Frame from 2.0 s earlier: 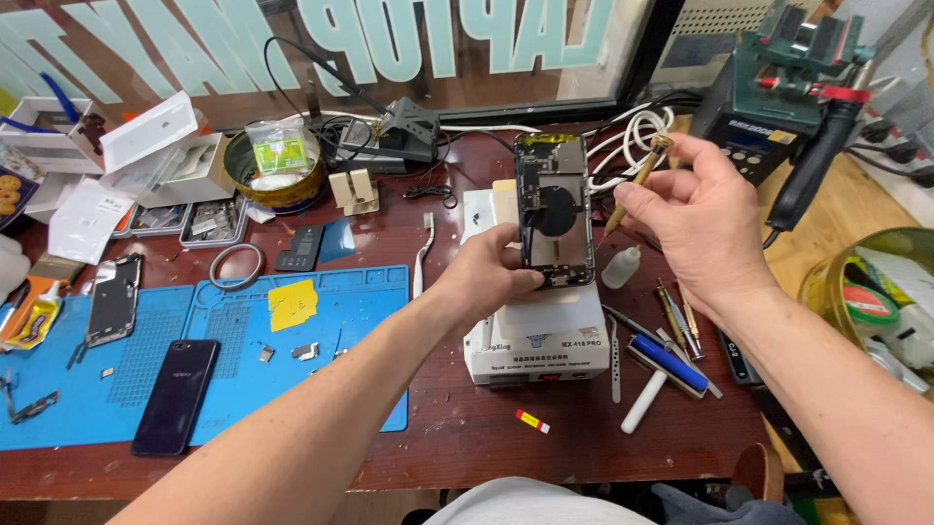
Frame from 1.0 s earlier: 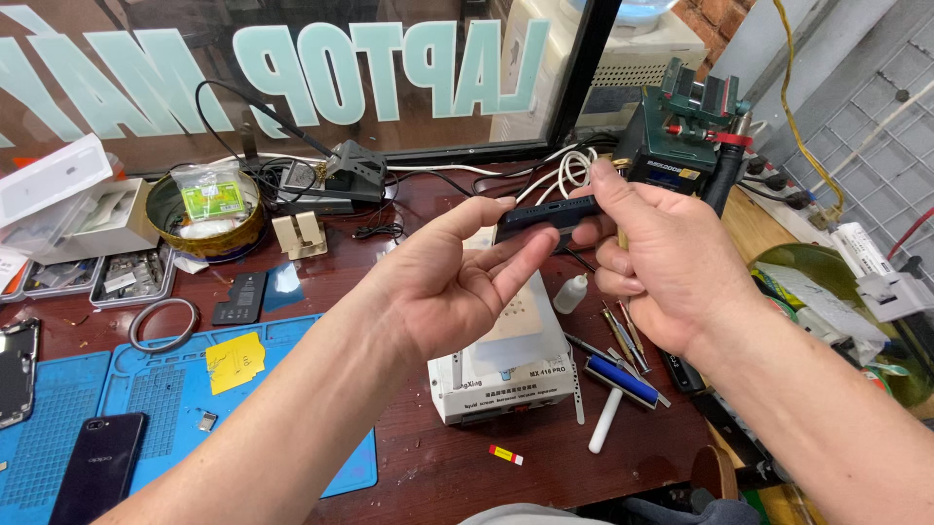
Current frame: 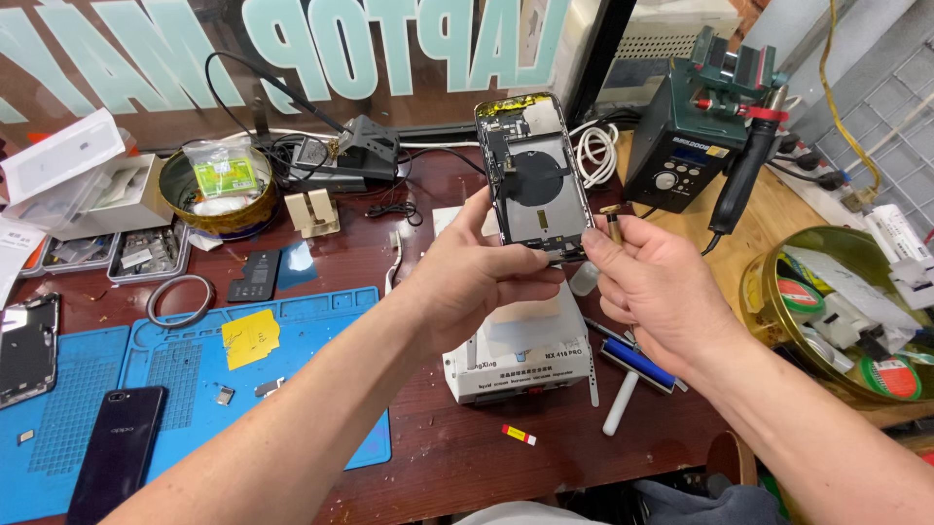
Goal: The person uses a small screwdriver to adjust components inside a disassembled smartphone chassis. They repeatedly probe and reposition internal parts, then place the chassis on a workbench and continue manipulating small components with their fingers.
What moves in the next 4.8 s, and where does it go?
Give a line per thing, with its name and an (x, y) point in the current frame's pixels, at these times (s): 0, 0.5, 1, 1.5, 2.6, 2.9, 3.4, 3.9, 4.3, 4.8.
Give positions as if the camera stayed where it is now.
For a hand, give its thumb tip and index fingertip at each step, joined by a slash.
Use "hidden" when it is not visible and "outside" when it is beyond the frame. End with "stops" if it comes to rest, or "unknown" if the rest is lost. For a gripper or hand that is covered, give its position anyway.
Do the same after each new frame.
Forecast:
opened smartphone chassis: (534, 178) (544, 160) (549, 161) (546, 174) (560, 186) (557, 187) (564, 170) (595, 153) (549, 182) (514, 211)
small brass screwdriver: (616, 239) (618, 246) (620, 248) (620, 248) (628, 239) (624, 239) (629, 250) (652, 232) (608, 234) (567, 216)
left hand: (540, 258)/(521, 183) (543, 267)/(518, 165) (554, 262)/(520, 168) (555, 264)/(534, 184) (523, 273)/(547, 190) (526, 270)/(545, 188) (540, 275)/(548, 174) (540, 278)/(574, 178) (521, 233)/(550, 231) (499, 248)/(517, 248)
right hand: (592, 237)/(587, 240) (596, 245)/(583, 235) (599, 244)/(581, 236) (598, 255)/(608, 259) (585, 262)/(585, 228) (584, 257)/(586, 236) (613, 237)/(595, 238) (641, 212)/(629, 219) (594, 224)/(585, 234) (566, 202)/(571, 173)

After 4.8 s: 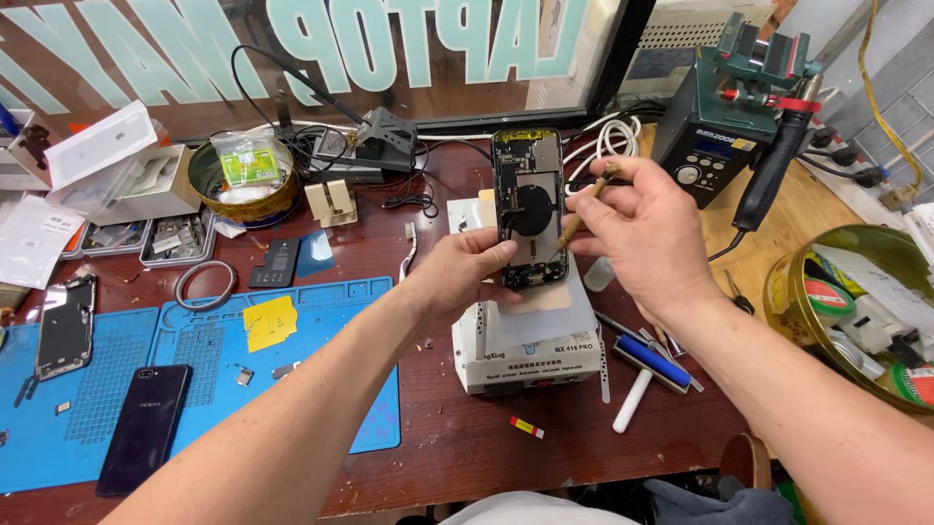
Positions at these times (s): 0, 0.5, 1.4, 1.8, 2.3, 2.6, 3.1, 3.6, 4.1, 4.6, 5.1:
opened smartphone chassis: (530, 207) (531, 211) (535, 208) (535, 211) (533, 209) (540, 211) (518, 255) (510, 257) stops
small brass screwdriver: (582, 213) (553, 226) (543, 225) (542, 226) (638, 194) (600, 215) (564, 250) (490, 237) (264, 310) (271, 261) (330, 253)
left hand: (514, 244)/(532, 244) (514, 243)/(535, 246) (516, 243)/(535, 250) (515, 245)/(532, 251) (517, 238)/(536, 246) (507, 234)/(534, 240) (491, 287)/(491, 251) (473, 242)/(483, 245) (275, 311)/(281, 312) (261, 272)/(266, 257) (431, 285)/(433, 280)
right hand: (581, 199)/(588, 169) (550, 214)/(557, 174) (536, 224)/(538, 173) (533, 232)/(535, 177) (631, 178)/(622, 178) (591, 216)/(582, 223) (551, 264)/(550, 267) (509, 248)/(497, 225) (480, 231)/(474, 210) (527, 256)/(525, 247) (523, 306)/(515, 289)

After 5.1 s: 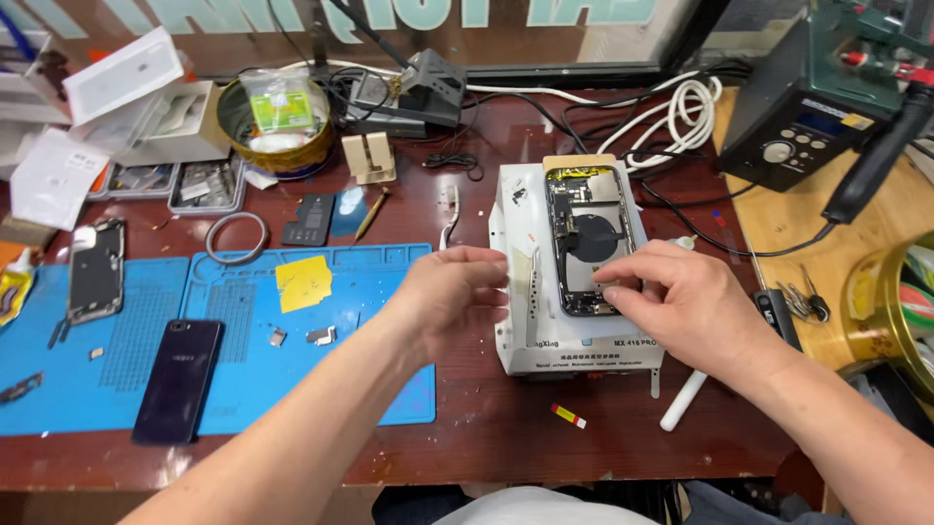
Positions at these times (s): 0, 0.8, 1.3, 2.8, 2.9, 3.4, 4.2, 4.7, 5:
left hand: (500, 267)/(501, 260) (578, 307)/(564, 302) (584, 302)/(565, 303) (632, 318)/(630, 290) (634, 321)/(630, 293) (635, 315)/(628, 293) (609, 298)/(596, 286) (615, 299)/(602, 285) (603, 284)/(603, 276)
right hand: (612, 300)/(602, 279) (634, 295)/(618, 271) (651, 292)/(640, 277) (648, 301)/(631, 290) (650, 291)/(633, 278) (653, 292)/(637, 286) (657, 295)/(636, 293) (645, 295)/(639, 294) (646, 303)/(636, 297)

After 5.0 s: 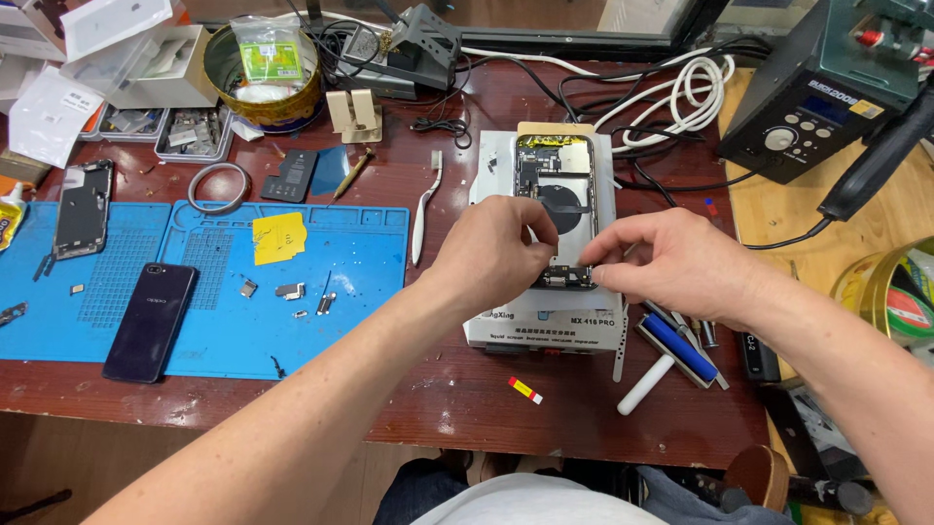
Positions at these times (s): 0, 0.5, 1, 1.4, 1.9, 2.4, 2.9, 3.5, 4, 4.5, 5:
left hand: (548, 251)/(552, 244) (526, 261)/(529, 236) (554, 299)/(579, 276) (554, 301)/(578, 280) (554, 297)/(584, 278) (549, 295)/(584, 276) (545, 302)/(586, 275) (547, 299)/(584, 277) (540, 292)/(542, 249) (538, 293)/(536, 257) (532, 297)/(531, 267)
right hand: (592, 276)/(586, 270) (591, 277)/(584, 259) (609, 256)/(600, 218) (606, 256)/(600, 219) (601, 268)/(602, 222) (593, 254)/(599, 221) (598, 240)/(598, 215) (598, 252)/(594, 214) (585, 267)/(599, 177) (586, 276)/(591, 182) (596, 249)/(597, 206)

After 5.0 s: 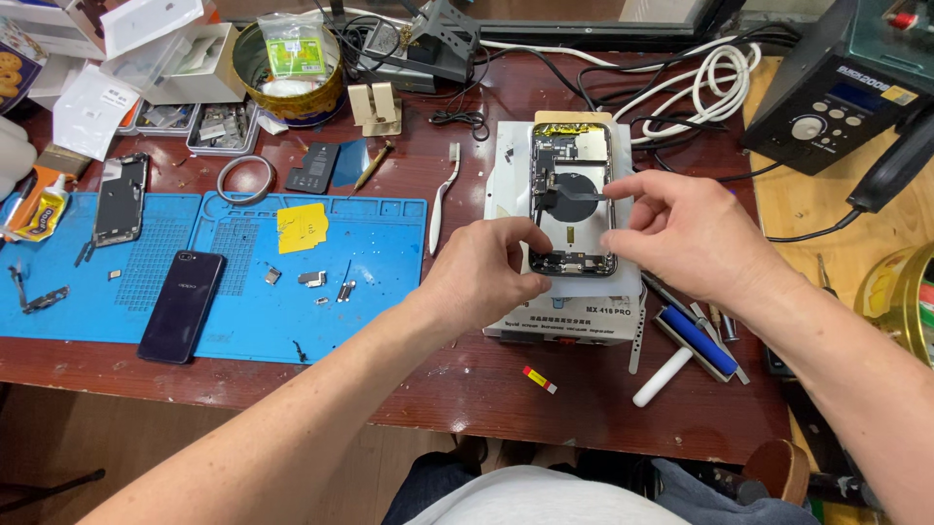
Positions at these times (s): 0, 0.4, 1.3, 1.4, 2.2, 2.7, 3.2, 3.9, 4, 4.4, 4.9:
left hand: (541, 289)/(540, 260) (539, 284)/(541, 263) (538, 280)/(537, 252) (536, 273)/(534, 241) (539, 272)/(491, 211) (534, 269)/(493, 217) (544, 268)/(498, 215) stops
right hand: (605, 241)/(607, 199) (583, 266)/(574, 244) (583, 283)/(564, 270) (582, 283)/(562, 270) (570, 266)/(569, 255) (558, 270)/(568, 261) (559, 270)/(576, 261) (570, 279)/(562, 260) (570, 278)/(559, 257) (570, 275)/(561, 259) (570, 278)/(562, 265)

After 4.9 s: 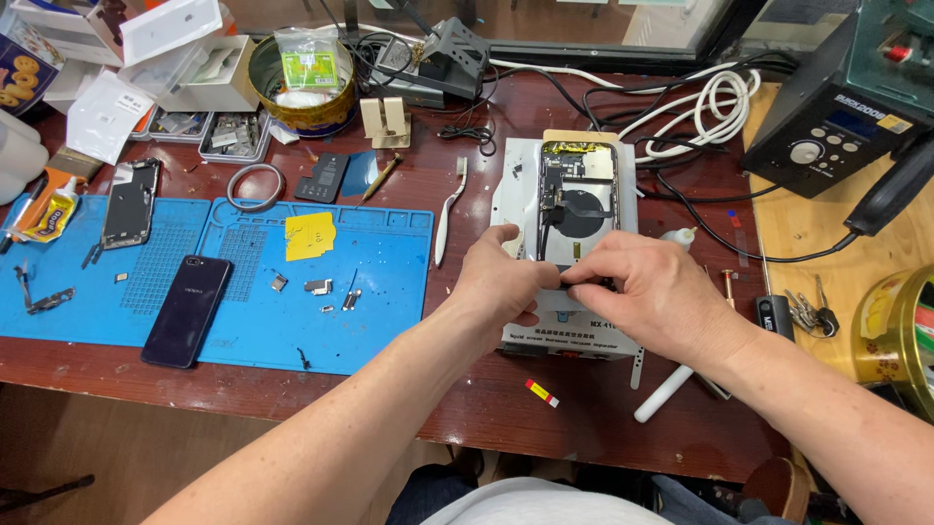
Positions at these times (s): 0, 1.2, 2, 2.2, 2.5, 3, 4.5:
left hand: (556, 282)/(514, 231) (552, 281)/(515, 236) (554, 283)/(515, 234) (553, 284)/(516, 235) (546, 262)/(517, 241) (551, 278)/(513, 237) (549, 284)/(517, 224)

